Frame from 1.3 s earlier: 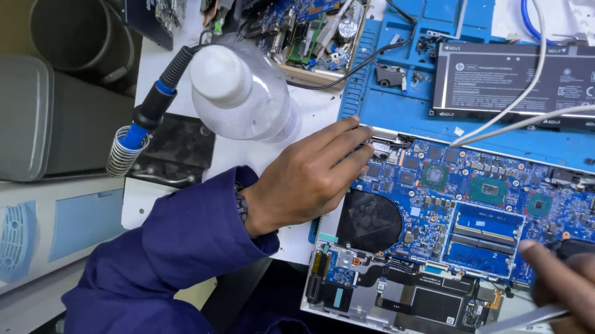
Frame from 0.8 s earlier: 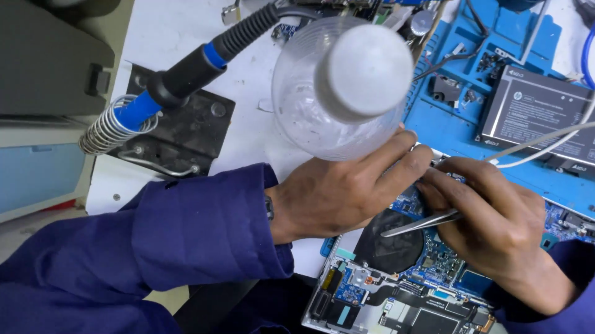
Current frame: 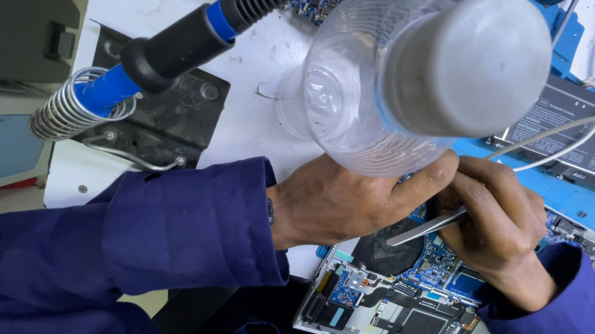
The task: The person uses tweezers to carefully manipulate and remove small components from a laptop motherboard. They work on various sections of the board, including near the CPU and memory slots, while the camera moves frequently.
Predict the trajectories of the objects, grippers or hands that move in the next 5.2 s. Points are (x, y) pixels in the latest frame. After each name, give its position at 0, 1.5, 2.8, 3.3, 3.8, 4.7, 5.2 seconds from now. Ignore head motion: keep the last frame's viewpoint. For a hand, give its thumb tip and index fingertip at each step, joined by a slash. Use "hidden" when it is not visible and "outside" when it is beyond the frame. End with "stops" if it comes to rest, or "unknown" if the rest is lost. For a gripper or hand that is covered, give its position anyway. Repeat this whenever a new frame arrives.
metal tweezers: (439, 223) (441, 224) (430, 229) (424, 228) (439, 238) (459, 226) (589, 290)
left hand: (437, 157)/(454, 141) (382, 162)/(373, 187) (389, 178)/(386, 184) (388, 162)/(377, 180) (387, 159)/(384, 172) (422, 193)/(441, 170) (440, 199)/(466, 181)
right hand: (455, 173)/(446, 172) (454, 172)/(442, 174) (442, 179)/(423, 178) (461, 188)/(421, 174) (447, 205)/(433, 188) (457, 189)/(447, 173) (530, 244)/(487, 221)

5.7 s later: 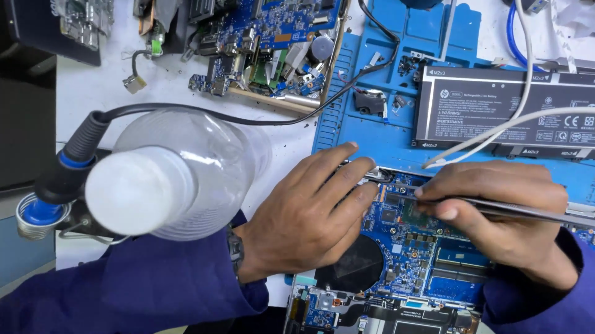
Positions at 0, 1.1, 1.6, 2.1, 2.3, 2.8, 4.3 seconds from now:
metal tweezers: (497, 207) (463, 193) (463, 196) (465, 197) (466, 196) (465, 195) (477, 199)
left hand: (368, 207)/(372, 187) (365, 188)/(360, 179) (360, 185)/(360, 178) (368, 193)/(376, 184) (370, 195)/(375, 183) (372, 198)/(376, 185) (366, 191)/(355, 191)
right hand: (433, 208)/(424, 198) (416, 205)/(410, 183) (423, 211)/(413, 186) (423, 210)/(414, 189) (423, 211)/(413, 185) (421, 207)/(411, 189) (494, 201)/(446, 192)

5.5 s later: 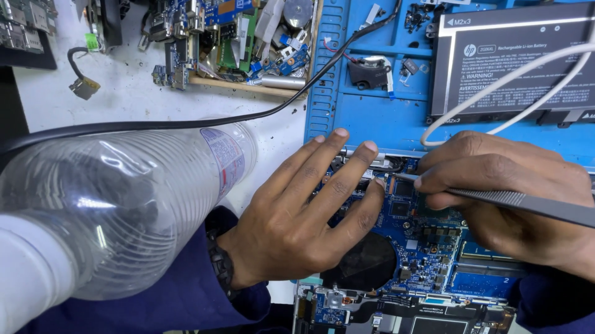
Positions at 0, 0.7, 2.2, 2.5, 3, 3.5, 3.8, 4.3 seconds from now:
metal tweezers: (502, 199) (499, 204) (517, 221) (516, 217) (503, 245) (496, 254) stops
left hand: (382, 199)/(379, 189) (391, 199)/(389, 188) (371, 197)/(390, 186) (368, 195)/(390, 186) (372, 200)/(392, 186) (370, 198)/(390, 188) (368, 198)/(392, 187) (388, 203)/(395, 189)
right hand: (441, 191)/(424, 186) (434, 186)/(420, 193) (425, 203)/(416, 200) (427, 211)/(417, 202) (417, 216)/(405, 211) (417, 212)/(400, 210) (420, 210)/(399, 210) (419, 217)/(407, 218)

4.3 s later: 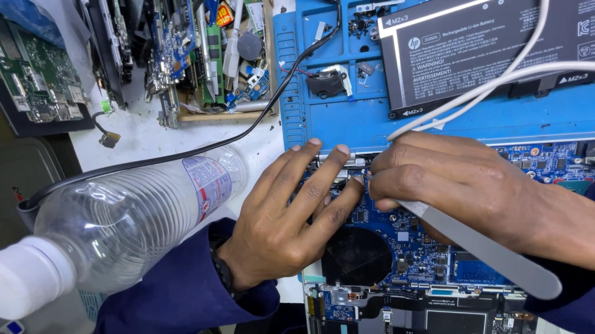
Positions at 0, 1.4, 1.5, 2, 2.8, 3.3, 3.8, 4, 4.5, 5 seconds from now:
metal tweezers: (456, 231) (449, 207) (448, 205) (471, 172) (453, 196) (428, 237) (413, 236) (408, 231) (399, 229) (370, 212)
left hand: (354, 194)/(360, 180) (352, 202)/(359, 179) (353, 199)/(359, 179) (351, 200)/(358, 181) (352, 200)/(359, 181) (344, 194)/(357, 179) (336, 196)/(362, 176) (338, 195)/(364, 173) (336, 194)/(365, 171) (353, 193)/(360, 170)
right hand: (380, 203)/(371, 206) (377, 198)/(376, 195) (380, 194)/(374, 194) (384, 182)/(382, 182) (388, 196)/(371, 188) (372, 202)/(362, 197) (390, 192)/(369, 195) (390, 180)/(367, 193) (395, 173)/(389, 197) (402, 174)/(399, 187)

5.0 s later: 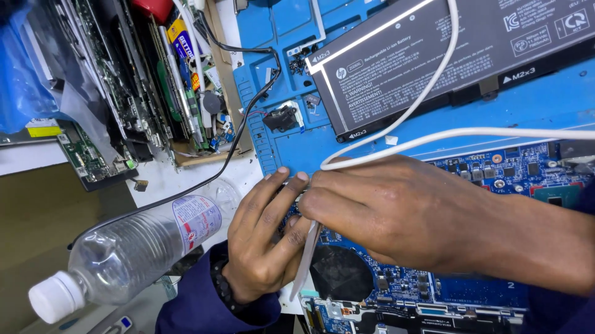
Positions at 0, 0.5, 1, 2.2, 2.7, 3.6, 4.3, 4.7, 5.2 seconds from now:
metal tweezers: (310, 245) (302, 228) (311, 250) (337, 233) (326, 233) (380, 198) (372, 253) (356, 288) (357, 227)
left hand: (301, 226)/(312, 202) (304, 223)/(314, 201) (304, 221)/(317, 201) (307, 227)/(320, 200) (301, 235)/(319, 202) (287, 235)/(280, 215) (291, 233)/(286, 213) (289, 234)/(285, 218) (286, 229)/(286, 219)
right hand: (348, 204)/(332, 221) (341, 208)/(329, 208) (322, 224)/(309, 212) (342, 218)/(315, 212) (335, 218)/(313, 220) (354, 247)/(377, 228) (328, 265)/(340, 230) (358, 278)/(298, 247) (337, 241)/(327, 214)

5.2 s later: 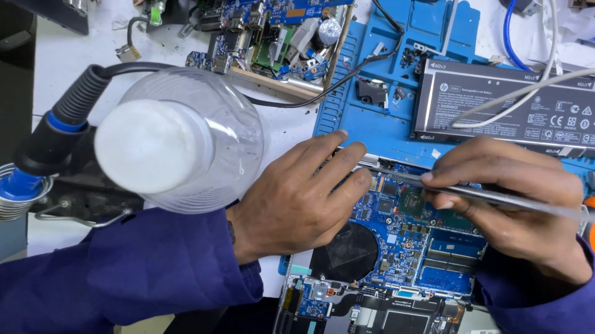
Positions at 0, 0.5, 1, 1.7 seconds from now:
metal tweezers: (483, 195) (470, 191) (467, 202) (463, 209)
left hand: (361, 187)/(362, 177) (361, 181)/(355, 178) (362, 181)/(368, 175) (371, 179)/(368, 180)
right hand: (436, 206)/(428, 182) (425, 196)/(419, 177) (427, 195)/(420, 186) (424, 200)/(410, 186)

